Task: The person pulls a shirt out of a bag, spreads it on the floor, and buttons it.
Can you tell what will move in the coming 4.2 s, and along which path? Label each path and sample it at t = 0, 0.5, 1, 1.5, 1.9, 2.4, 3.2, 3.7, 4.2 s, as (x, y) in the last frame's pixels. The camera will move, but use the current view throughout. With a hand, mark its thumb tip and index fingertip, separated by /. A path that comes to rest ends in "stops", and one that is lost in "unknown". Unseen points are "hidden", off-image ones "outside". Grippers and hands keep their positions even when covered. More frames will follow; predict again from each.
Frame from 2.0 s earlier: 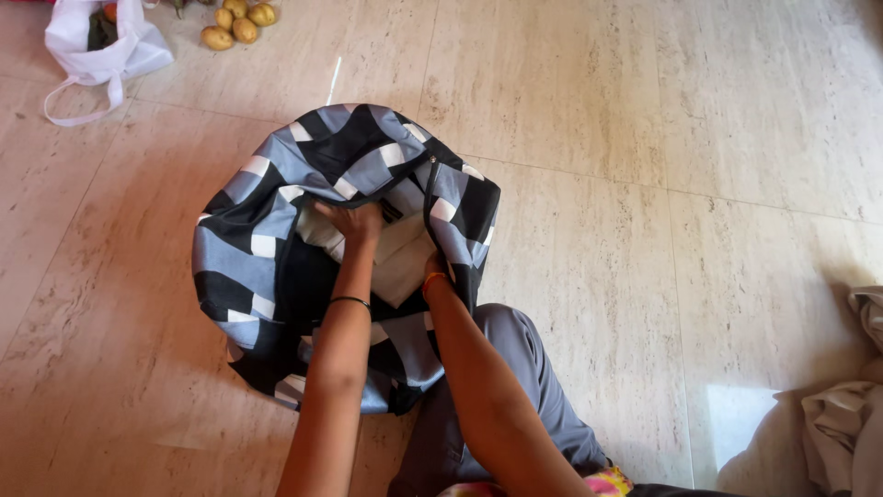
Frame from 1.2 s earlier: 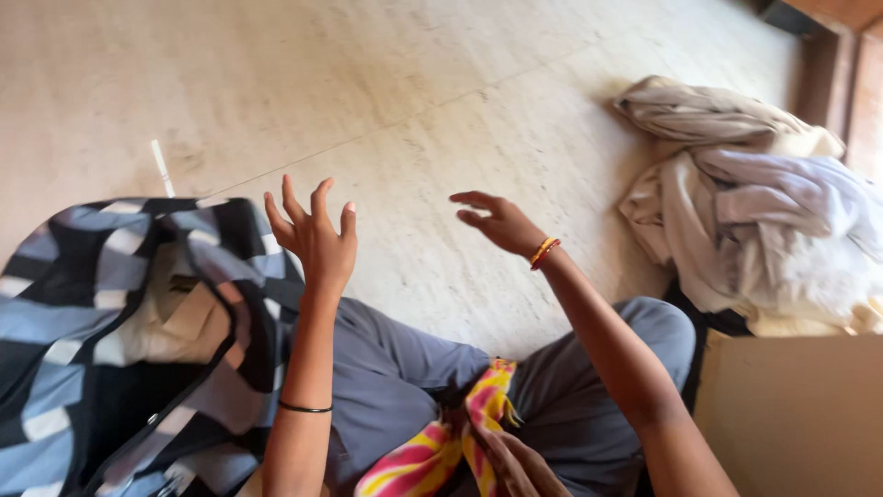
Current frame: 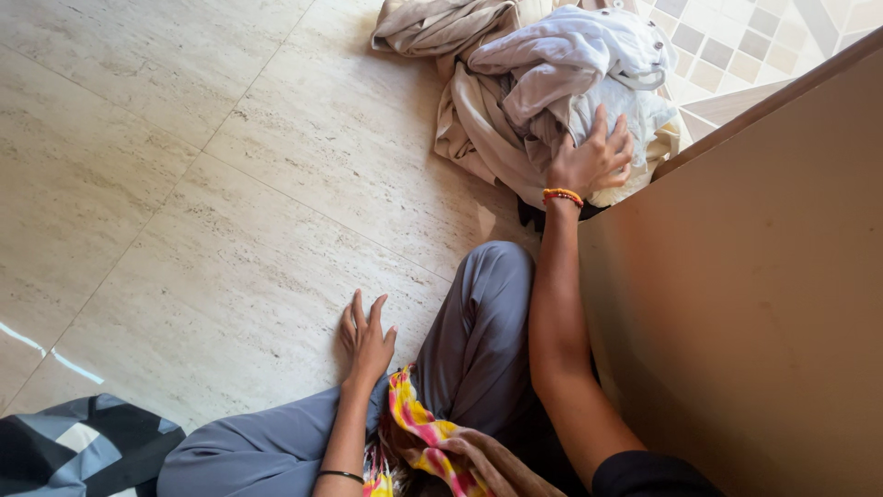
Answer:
light grey button-up shirt: (600, 121) (587, 112) (296, 197) (276, 296) (264, 327) (243, 341) (255, 347) (250, 361) (259, 355)
left hand: (394, 330)/(384, 297) (386, 329)/(379, 291) (336, 290)/(339, 251) (337, 347)/(331, 325) (303, 372)/(301, 357) (252, 325)/(243, 308) (294, 336)/(290, 321) (287, 330)/(277, 310) (286, 323)/(283, 310)
right hand: (568, 138)/(600, 104) (619, 123)/(647, 95) (441, 180)/(419, 143) (363, 285)/(334, 248) (344, 256)/(333, 234) (323, 332)/(299, 309) (291, 313)/(307, 245) (300, 289)/(306, 286) (296, 291)/(305, 288)

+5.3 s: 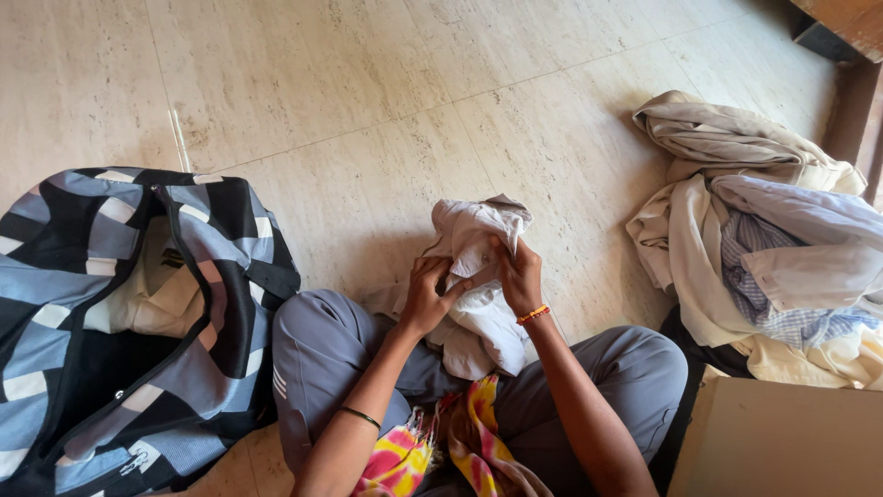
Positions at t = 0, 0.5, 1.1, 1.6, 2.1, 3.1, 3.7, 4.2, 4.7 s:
right hand: (496, 244)/(492, 236) (494, 241)/(492, 238) (495, 241)/(494, 236) (506, 235)/(507, 227) stops

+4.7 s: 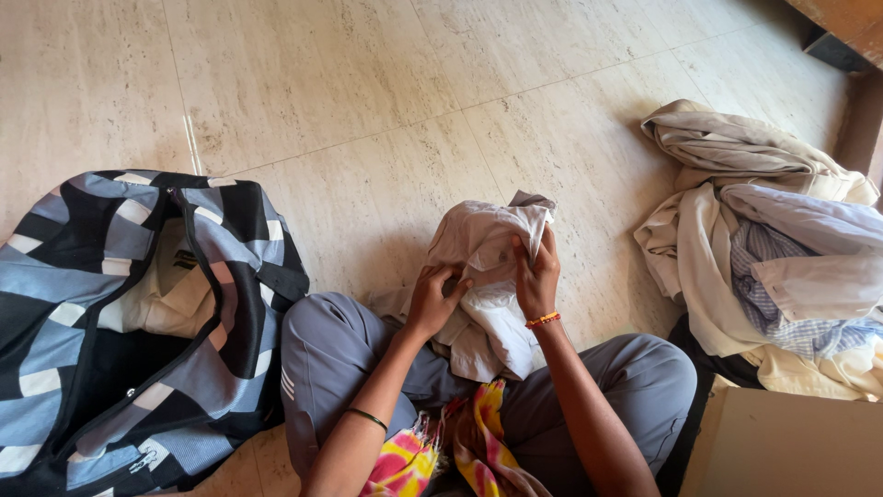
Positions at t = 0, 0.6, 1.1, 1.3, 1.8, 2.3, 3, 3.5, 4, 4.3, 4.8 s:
light grey button-up shirt: (484, 279) (487, 276) (486, 277) (484, 277) (493, 274) (517, 262) (435, 261) (470, 235) (453, 257) (448, 256) (470, 230)
left hand: (469, 282)/(463, 268) (469, 279)/(463, 267) (468, 279)/(462, 267) (469, 280)/(462, 270) (482, 291)/(467, 273) (498, 341)/(489, 300) (366, 277)/(386, 264) (304, 229)/(321, 212) (403, 278)/(375, 256) (422, 300)/(399, 265) (464, 312)/(460, 290)
right hand: (514, 239)/(515, 233) (515, 236)/(516, 229) (514, 236)/(515, 229) (513, 237)/(515, 229) (529, 232)/(529, 221) (559, 247)/(550, 228) (495, 262)/(518, 248) (675, 186)/(680, 181) (531, 287)/(543, 263) (493, 309)/(507, 288) (518, 233)/(517, 189)

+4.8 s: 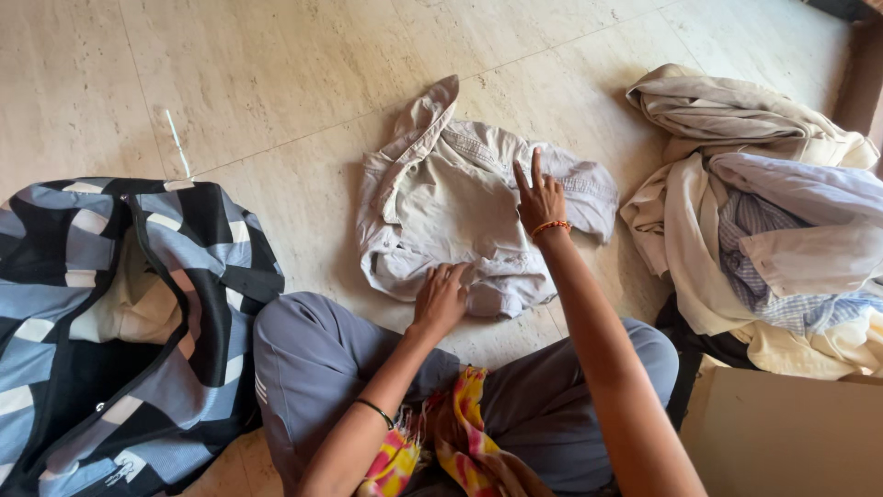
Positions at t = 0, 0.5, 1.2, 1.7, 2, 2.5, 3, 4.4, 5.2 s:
light grey button-up shirt: (466, 207) (448, 208) (443, 211) (440, 209) (445, 203) (445, 202) (448, 209) (431, 221) (436, 220)
left hand: (463, 293)/(459, 270) (393, 246)/(384, 231) (416, 247)/(408, 237) (439, 280)/(435, 238) (442, 297)/(443, 273) (432, 256)/(430, 246) (450, 262)/(445, 259) (455, 267)/(446, 254) (427, 246)/(426, 240)
right hand: (518, 207)/(515, 160) (497, 294)/(503, 276) (492, 246)/(492, 244) (480, 267)/(461, 240) (464, 309)/(461, 263) (490, 269)/(497, 248) (481, 276)/(493, 267) (468, 253)/(462, 245) (501, 231)/(496, 219)

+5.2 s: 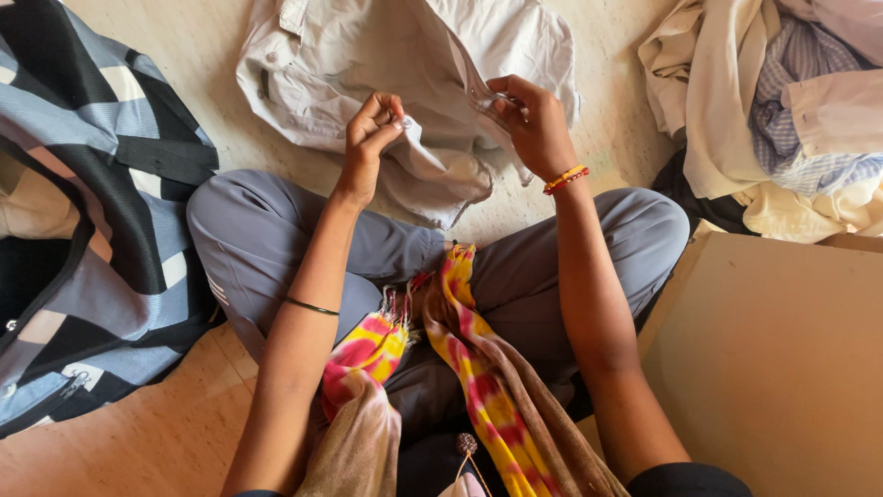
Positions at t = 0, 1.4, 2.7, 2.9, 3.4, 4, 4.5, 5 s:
left hand: (400, 123)/(399, 115) (436, 157)/(430, 132) (427, 147)/(435, 157) (425, 147)/(435, 156) (429, 144)/(431, 164) (424, 146)/(431, 157) (429, 149)/(427, 151) (438, 141)/(433, 150)
right hand: (498, 101)/(493, 84) (438, 169)/(446, 152) (442, 155)/(441, 141) (439, 158)/(439, 143) (441, 165)/(436, 158) (430, 158)/(432, 153) (437, 156)/(446, 158) (440, 155)/(453, 149)

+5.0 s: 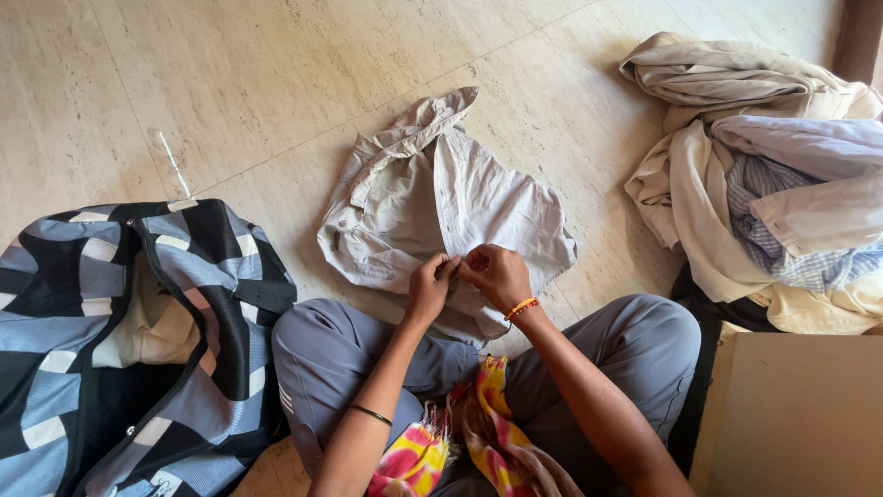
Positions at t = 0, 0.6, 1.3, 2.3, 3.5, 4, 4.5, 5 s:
light grey button-up shirt: (441, 211) (440, 213) (438, 210) (457, 229) stops
left hand: (458, 259)/(455, 266) (459, 261)/(462, 259) (457, 268)/(460, 260) (454, 287)/(444, 282) (454, 258)/(458, 262) stops
right hand: (460, 269)/(470, 264) (470, 259)/(474, 258) (464, 254)/(470, 246) (501, 293)/(509, 259) (471, 256)/(466, 247) stops

